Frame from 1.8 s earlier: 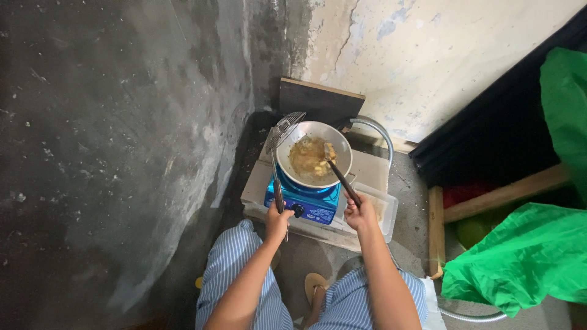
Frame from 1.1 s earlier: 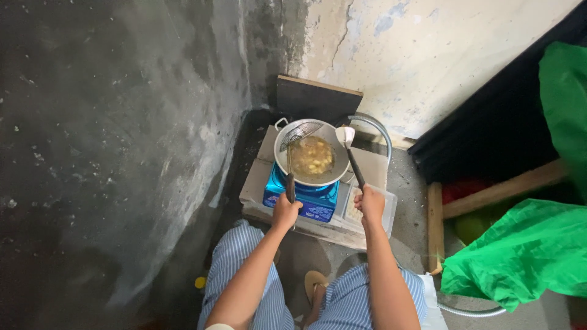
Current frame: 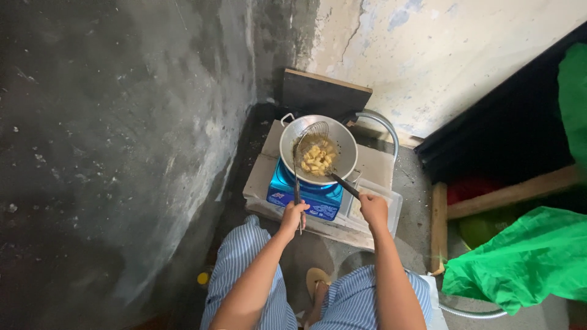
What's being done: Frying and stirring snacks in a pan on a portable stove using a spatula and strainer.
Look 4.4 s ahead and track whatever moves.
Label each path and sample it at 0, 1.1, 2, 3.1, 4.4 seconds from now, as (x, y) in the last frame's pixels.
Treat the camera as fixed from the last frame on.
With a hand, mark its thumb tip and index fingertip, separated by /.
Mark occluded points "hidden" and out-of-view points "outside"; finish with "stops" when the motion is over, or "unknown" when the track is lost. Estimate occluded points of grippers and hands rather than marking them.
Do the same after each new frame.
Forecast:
metal spatula with black handle: (342, 183) (342, 173) (350, 170) (336, 174) (347, 165)
right hand: (360, 197)/(357, 199) (354, 195)/(356, 191) (356, 193)/(360, 188) (354, 189)/(353, 190) (352, 189)/(357, 180)

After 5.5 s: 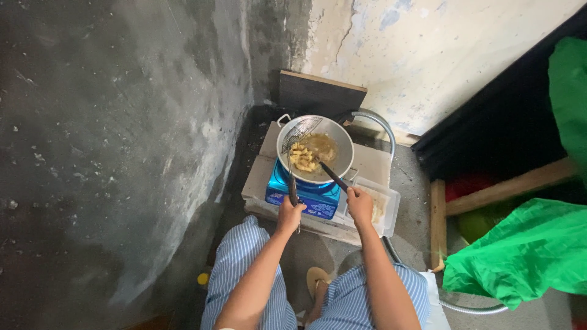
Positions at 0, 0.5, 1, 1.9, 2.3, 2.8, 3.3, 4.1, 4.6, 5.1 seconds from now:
metal spatula with black handle: (330, 172) (326, 173) (332, 174) (343, 174) (332, 180) (324, 173) (319, 170) (345, 168) (341, 175) (331, 174)
right hand: (350, 189)/(350, 189) (347, 190)/(345, 188) (339, 194)/(341, 189) (354, 188)/(352, 188) (350, 192)/(345, 196) (344, 188)/(340, 190) (337, 188)/(336, 186) (349, 188)/(352, 184) (361, 188)/(359, 186) (355, 187)/(353, 186)

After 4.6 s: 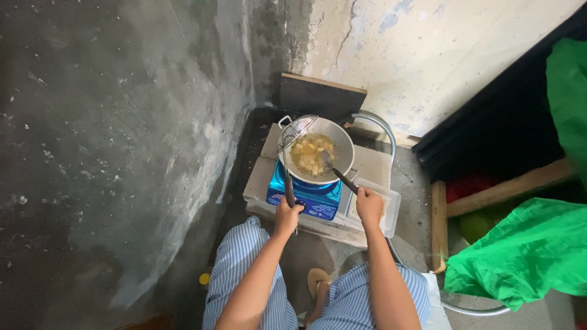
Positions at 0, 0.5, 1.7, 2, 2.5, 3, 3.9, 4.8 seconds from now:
metal spatula with black handle: (342, 177) (332, 175) (338, 181) (323, 178) (321, 177) (324, 174) (345, 180) (332, 175)
right hand: (362, 189)/(360, 188) (356, 188)/(354, 188) (353, 191)/(349, 192) (342, 190)/(337, 189) (340, 191)/(335, 187) (342, 192)/(337, 187) (360, 190)/(358, 189) (355, 190)/(349, 186)

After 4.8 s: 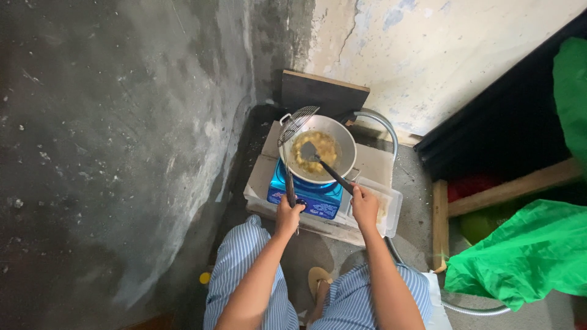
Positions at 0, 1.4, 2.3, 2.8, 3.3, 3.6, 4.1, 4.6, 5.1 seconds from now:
metal spatula with black handle: (333, 173) (338, 178) (323, 175) (321, 169) (351, 164) (352, 167) (331, 174) (322, 172) (323, 171)
batch of golden snack pieces: (316, 153) (312, 153) (300, 153) (305, 153) (314, 153) (314, 152) (308, 151) stops
right hand: (356, 188)/(350, 184) (352, 190)/(345, 192) (342, 189)/(337, 188) (346, 187)/(341, 181) (361, 184)/(362, 180) (363, 185)/(362, 182) (348, 187)/(342, 187) (342, 186)/(335, 184) (341, 188)/(337, 183)

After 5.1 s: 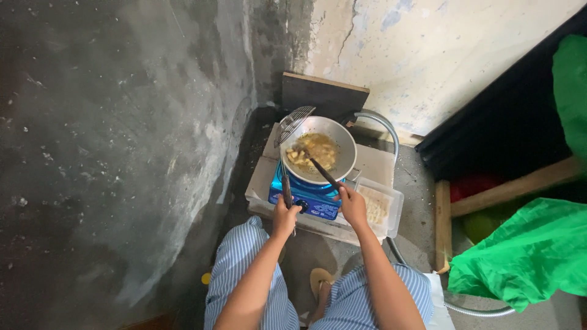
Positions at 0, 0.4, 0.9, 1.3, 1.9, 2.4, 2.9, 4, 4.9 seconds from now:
metal spatula with black handle: (323, 171) (338, 167) (356, 168) (343, 178) (334, 173) (340, 167) (359, 175) (325, 175) (341, 165)
right hand: (341, 188)/(338, 183) (351, 188)/(351, 181) (365, 185)/(365, 184) (360, 189)/(356, 189) (358, 185)/(352, 184) (362, 182)/(358, 179) (377, 187)/(374, 186) (342, 190)/(340, 195) (360, 191)/(360, 190)

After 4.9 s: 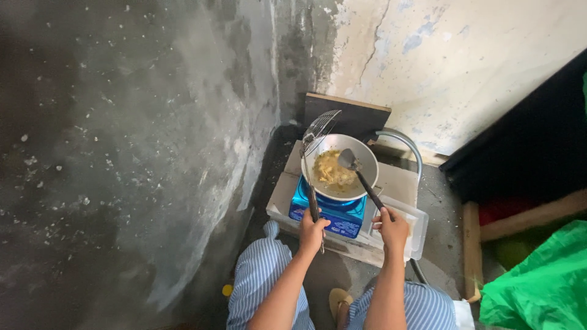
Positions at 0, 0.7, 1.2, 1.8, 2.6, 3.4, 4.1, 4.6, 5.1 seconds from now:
metal spatula with black handle: (364, 183) (375, 193) (345, 192) (344, 190) (372, 187) (347, 195) (344, 188) (362, 189) (340, 192)
right hand: (384, 209)/(383, 208) (380, 213)/(383, 213) (359, 210)/(355, 212) (360, 211)/(360, 211) (371, 210)/(376, 206) (363, 212)/(358, 217) (356, 209)/(355, 208) (364, 207)/(367, 207) (355, 206)/(350, 211)

